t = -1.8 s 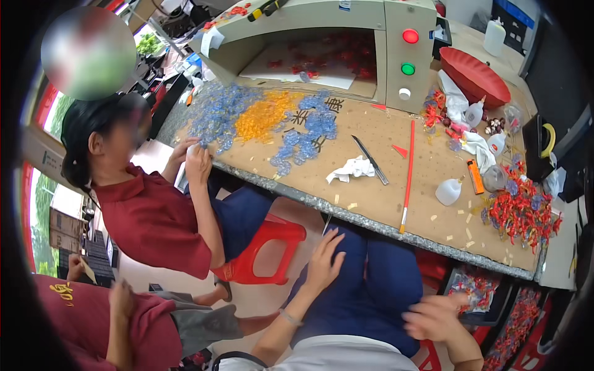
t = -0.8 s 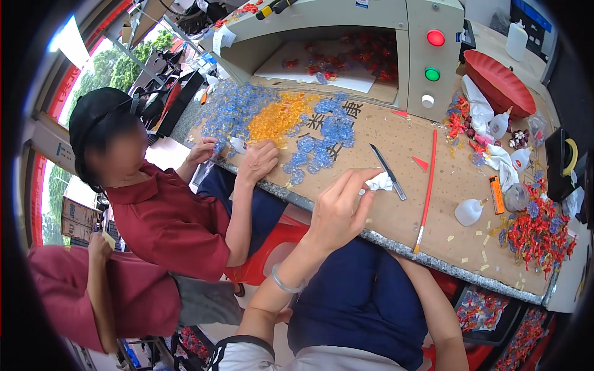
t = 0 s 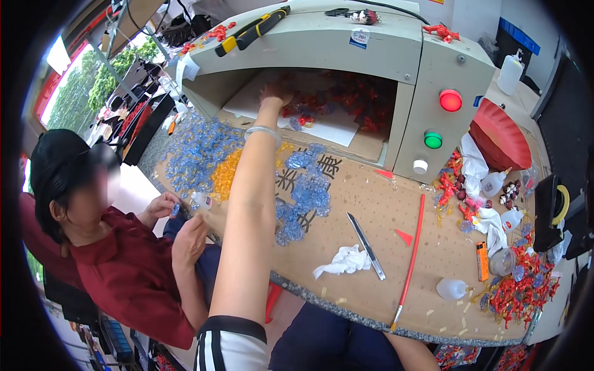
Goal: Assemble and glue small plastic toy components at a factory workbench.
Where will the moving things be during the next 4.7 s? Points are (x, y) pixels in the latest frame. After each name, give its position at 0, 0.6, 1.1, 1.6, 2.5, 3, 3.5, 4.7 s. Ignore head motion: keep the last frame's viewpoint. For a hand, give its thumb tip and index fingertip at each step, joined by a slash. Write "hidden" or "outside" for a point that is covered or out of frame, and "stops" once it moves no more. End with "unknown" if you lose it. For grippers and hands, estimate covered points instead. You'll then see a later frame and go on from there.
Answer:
red plastic toy figure with yellow and blue base: hidden hidden (331, 331) (337, 342) (342, 337) (352, 352) (351, 347) (381, 291)
white glue bottle with yellow nozzle: (452, 288) (452, 288) (452, 288) (452, 288) (452, 288) (452, 288) (452, 288) (426, 312)
left hand: (292, 88)/(286, 76) (288, 80)/(289, 85) (327, 334)/(341, 328) (334, 344)/(345, 338) (341, 340)/(334, 328) (345, 351)/(340, 332) (343, 348)/(351, 337) (371, 291)/(383, 276)
right hand: (347, 278)/(354, 258) (352, 270)/(361, 250) (353, 352)/(356, 344) (353, 347)/(354, 340) (359, 340)/(359, 333) (358, 337)/(354, 337) (398, 329)/(396, 324) (417, 318)/(436, 299)

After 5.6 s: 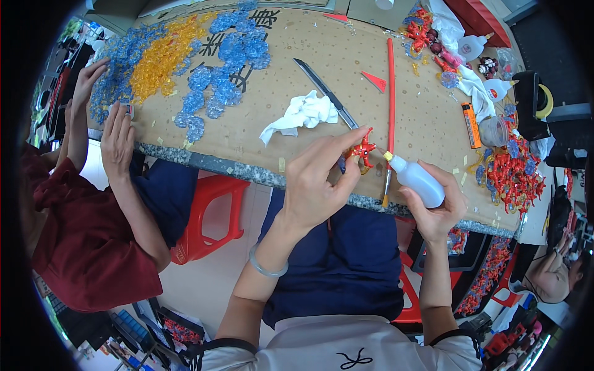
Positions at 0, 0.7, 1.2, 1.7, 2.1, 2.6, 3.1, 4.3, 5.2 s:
red plastic toy figure with yellow and blue base: (361, 151) (360, 152) (360, 152) (361, 152) (361, 153) (359, 151) (331, 168) (289, 203) (348, 162)
white glue bottle with yellow nozzle: (419, 182) (417, 183) (417, 183) (418, 183) (418, 183) (441, 175) (454, 145) stops
crumpled white tissue: (302, 114) (302, 114) (302, 114) (302, 114) (302, 114) (302, 114) (302, 114) (310, 86) (305, 70)
left hand: (348, 155)/(362, 127) (347, 157)/(362, 127) (348, 157)/(362, 128) (347, 157)/(362, 127) (347, 155)/(362, 127) (347, 156)/(359, 129) (317, 173)/(319, 143) (275, 209)/(265, 174) (352, 167)/(355, 159)

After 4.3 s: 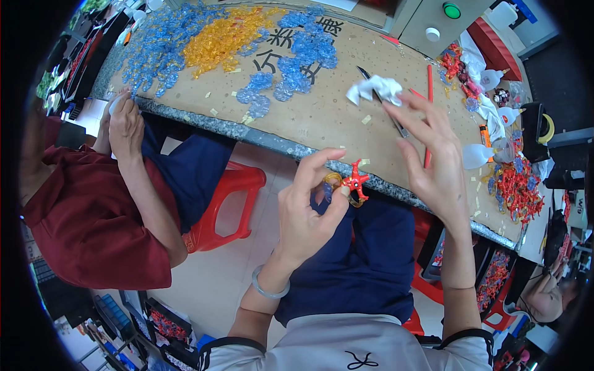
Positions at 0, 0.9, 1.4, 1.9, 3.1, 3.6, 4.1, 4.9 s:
red plastic toy figure with yellow and blue base: (352, 183) (399, 157) stops
crumpled white tissue: (375, 91) (366, 77) stops
left hand: (337, 188)/(335, 154) (403, 160)/(403, 156) (403, 164)/(401, 154) (399, 159)/(398, 159) stops
right hand: (403, 136)/(391, 111) (419, 158)/(420, 152) (420, 163)/(422, 155) (419, 163)/(421, 157) (419, 161)/(420, 153) stops

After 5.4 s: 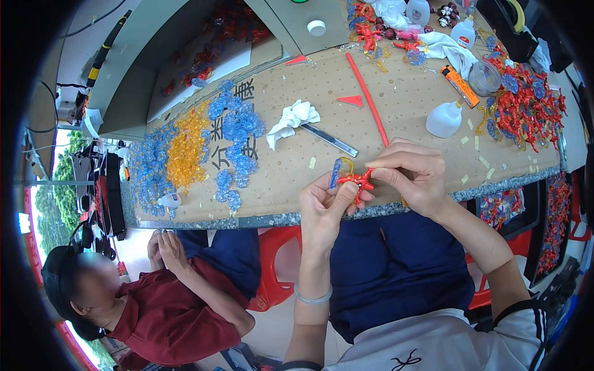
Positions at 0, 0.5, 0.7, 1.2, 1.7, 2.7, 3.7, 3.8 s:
left hand: (354, 180)/(360, 174) (353, 182)/(359, 174) (354, 181)/(360, 173) (353, 181)/(359, 174) (354, 183)/(358, 174) (362, 185)/(356, 169) (350, 177)/(336, 155) (351, 177)/(336, 155)
right hand: (376, 172)/(371, 164) (377, 172)/(372, 164) (377, 172)/(372, 164) (376, 174)/(371, 166) (378, 170)/(372, 164) (380, 156)/(371, 148) (373, 163)/(371, 161) (373, 163)/(370, 161)

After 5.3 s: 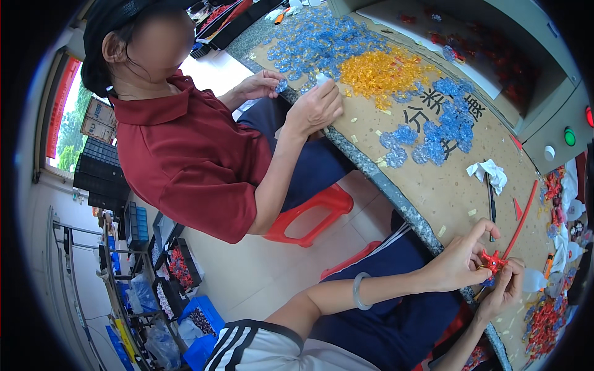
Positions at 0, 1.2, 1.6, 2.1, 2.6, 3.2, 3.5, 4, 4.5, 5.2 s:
red plastic toy figure with yellow and blue base: (492, 264) (484, 255) (482, 258) (473, 255) (470, 246) (474, 259) (475, 261) (472, 261) (471, 259) (473, 267)
white glue bottle with yellow nozzle: (533, 280) (533, 280) (533, 280) (533, 280) (533, 280) (530, 281) (522, 295) (499, 303) (498, 301) (522, 286)
left hand: (486, 272)/(496, 239) (482, 264)/(490, 230) (477, 263)/(486, 232) (468, 251)/(478, 234) (472, 250)/(481, 227) (474, 268)/(489, 246) (474, 270)/(488, 249) (471, 271)/(482, 245) (470, 270)/(482, 243) (469, 274)/(487, 244)
right hand: (508, 265)/(503, 268) (513, 316)/(533, 324) (491, 271)/(501, 265) (490, 259)/(496, 254) (505, 305)/(528, 310) (519, 280)/(540, 279) (512, 294)/(526, 286) (482, 303)/(506, 294) (483, 302)/(505, 293) (514, 284)/(531, 275)

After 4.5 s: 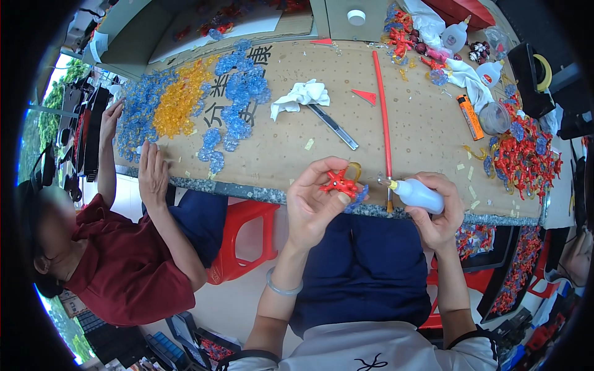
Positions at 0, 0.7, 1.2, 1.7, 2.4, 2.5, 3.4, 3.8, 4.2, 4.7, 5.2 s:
red plastic toy figure with yellow and blue base: (342, 184) (358, 185) (357, 188) (351, 196) (346, 199) (347, 201) (360, 182) (355, 192) (360, 187) (369, 183) (369, 183)
white glue bottle with yellow nozzle: (419, 195) (446, 155) (445, 149) stops
left hand: (349, 194)/(342, 161) (362, 193)/(353, 155) (365, 199)/(349, 156) (356, 208)/(342, 157) (352, 214)/(340, 174) (355, 214)/(341, 175) (349, 193)/(348, 157) (352, 198)/(355, 164) (355, 191)/(357, 175) (358, 183)/(361, 183) (356, 180)/(360, 183)
right hand: (405, 206)/(423, 180) (435, 159)/(450, 135) (409, 187)/(415, 174) (366, 184)/(363, 183) (355, 190)/(360, 190) (357, 190)/(361, 190) (375, 175)/(374, 160) (365, 181)/(371, 173) (378, 172)/(371, 159) (384, 187)/(380, 178) (381, 184)/(379, 184)

